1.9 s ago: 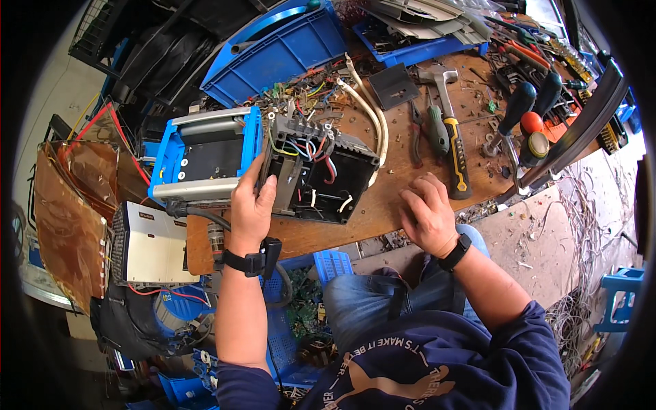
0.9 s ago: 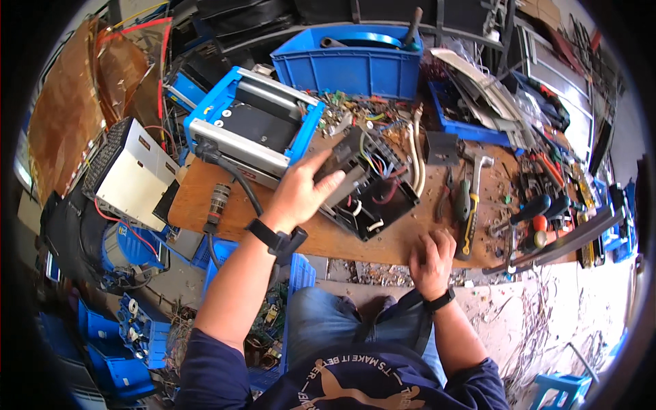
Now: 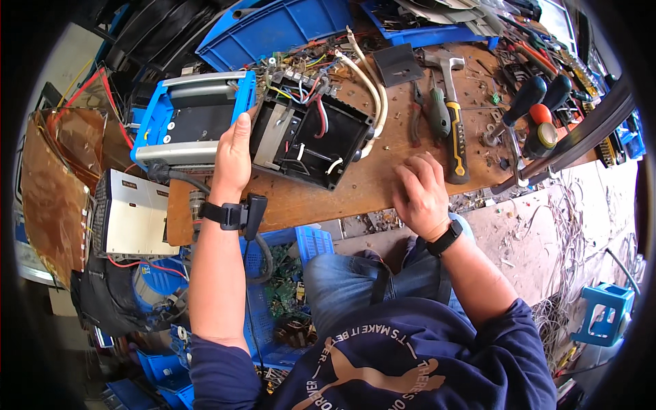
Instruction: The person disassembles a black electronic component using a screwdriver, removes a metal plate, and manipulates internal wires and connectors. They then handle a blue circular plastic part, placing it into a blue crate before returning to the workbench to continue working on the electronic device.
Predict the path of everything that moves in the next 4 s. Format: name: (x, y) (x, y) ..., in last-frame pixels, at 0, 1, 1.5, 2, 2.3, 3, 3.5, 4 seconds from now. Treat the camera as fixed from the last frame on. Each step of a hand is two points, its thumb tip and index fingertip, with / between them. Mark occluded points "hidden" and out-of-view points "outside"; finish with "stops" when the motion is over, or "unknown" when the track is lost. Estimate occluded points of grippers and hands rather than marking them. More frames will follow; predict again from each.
left hand: (241, 113)/(258, 108) (229, 113)/(260, 107) (234, 122)/(257, 114) (255, 137)/(261, 123) (250, 137)/(260, 123) (244, 135)/(259, 124) (238, 132)/(259, 120) (236, 132)/(256, 120)

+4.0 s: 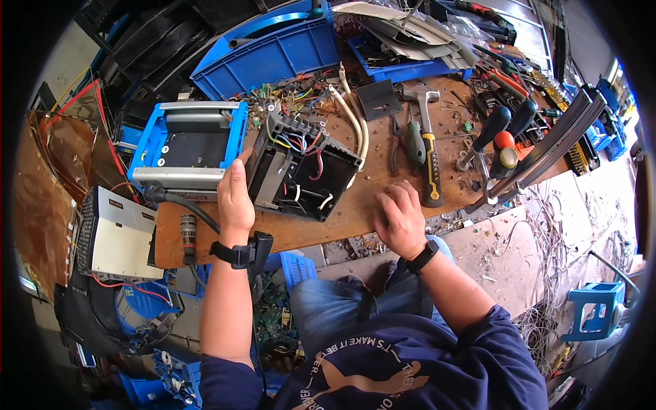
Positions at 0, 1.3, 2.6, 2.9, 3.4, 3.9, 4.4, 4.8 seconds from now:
left hand: (234, 161)/(251, 151) (234, 148)/(250, 143) (238, 160)/(245, 153) (242, 164)/(245, 153) (246, 161)/(249, 152) (251, 164)/(250, 152) stops

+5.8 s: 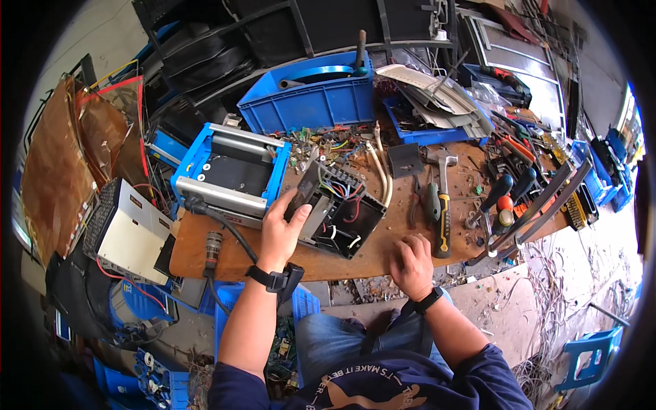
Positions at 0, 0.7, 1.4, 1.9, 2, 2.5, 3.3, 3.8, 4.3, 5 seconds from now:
black electronic box with wires: (337, 211) (338, 208) (338, 207) (332, 209) (332, 209) (326, 204) (328, 197) (325, 203) stops
left hand: (310, 206)/(295, 190) (312, 207)/(295, 191) (310, 194)/(300, 184) (329, 250)/(323, 260) (342, 257)/(336, 267) (330, 238)/(332, 253) (329, 219)/(334, 237) (312, 297)/(312, 298) (237, 273)/(237, 271) (256, 359)/(252, 360)
right hand: (397, 256)/(400, 241) (371, 198)/(365, 175) (358, 195)/(366, 190) (358, 197)/(364, 193) (357, 197)/(364, 194) (344, 181)/(354, 186) (347, 175)/(358, 180) (346, 201)/(348, 186) (382, 304)/(371, 295) (253, 111)/(257, 105)

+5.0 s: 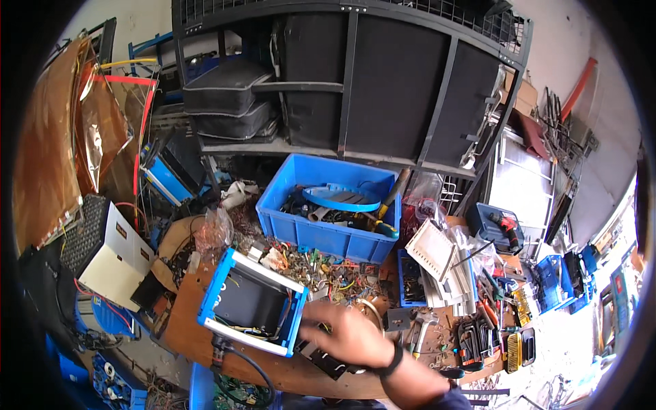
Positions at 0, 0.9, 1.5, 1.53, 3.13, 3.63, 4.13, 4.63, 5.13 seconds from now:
round blue plastic cover with gray plate: (341, 198) (339, 198) (334, 198) (333, 199) (332, 202) (330, 205) (293, 316) (273, 324) (296, 334)
left hand: outside (227, 406)/(224, 409) outside outside outside (209, 362)/(218, 362) (214, 341)/(231, 328) (222, 338)/(226, 326) (247, 334)/(250, 326)
right hand: (302, 332)/(301, 313) (349, 206)/(351, 207) (356, 202)/(357, 203) (356, 201)/(357, 202) (335, 222)/(344, 215) (367, 243)/(365, 231) (365, 332)/(355, 317) (355, 347)/(354, 335) (397, 365)/(412, 360)

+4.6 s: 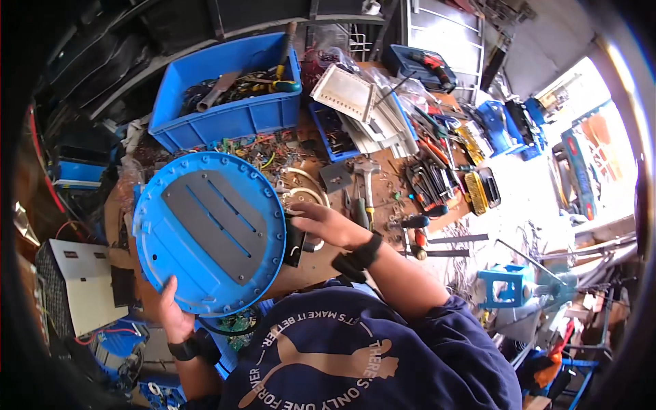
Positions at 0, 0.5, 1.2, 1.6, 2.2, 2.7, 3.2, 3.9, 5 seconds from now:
round blue plastic cover with gray plate: (210, 234) (235, 233) (236, 235) (236, 234) (236, 234) (236, 233) (235, 222) (333, 194) (520, 270)
green-handled screwdriver: (361, 210) (361, 210) (369, 218) (354, 244) (303, 261) (334, 210) (365, 209) hidden (422, 228)
left hand: (170, 277)/(171, 263) (189, 259)/(190, 249) (196, 256)/(197, 248) (196, 253)/(199, 246) (198, 253)/(200, 245) (197, 251)/(199, 245) (181, 246)/(188, 237) (217, 203)/(239, 189) (377, 162)/(383, 156)
right hand: (296, 221)/(294, 208) (358, 228)/(372, 219) (371, 227)/(378, 225) (366, 260)/(362, 243) (318, 273)/(314, 254) (341, 217)/(341, 209) (372, 212)/(368, 207) (417, 261)/(407, 240) (517, 292)/(514, 292)

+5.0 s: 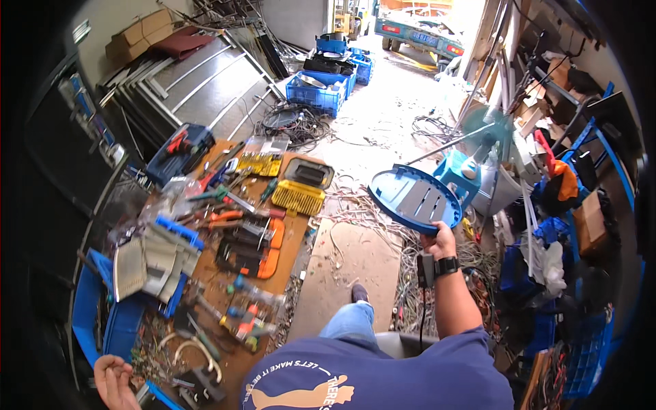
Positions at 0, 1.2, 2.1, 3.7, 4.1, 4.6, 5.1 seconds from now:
round blue plastic cover with gray plate: (415, 200) (441, 227) (434, 151) (428, 106) (433, 102) (424, 95) (404, 67)
left hand: (107, 370)/(112, 356) (296, 122)/(296, 121) (342, 152)/(334, 154) (350, 100)/(344, 103) (351, 81)/(347, 83) (349, 77)/(346, 79) (359, 74)/(356, 76)
right hand: (435, 219)/(432, 223) (451, 238)/(448, 241) (450, 163)/(448, 164) (434, 109)/(434, 111) (438, 103)/(438, 105) (430, 96)/(430, 98) (411, 65)/(410, 66)

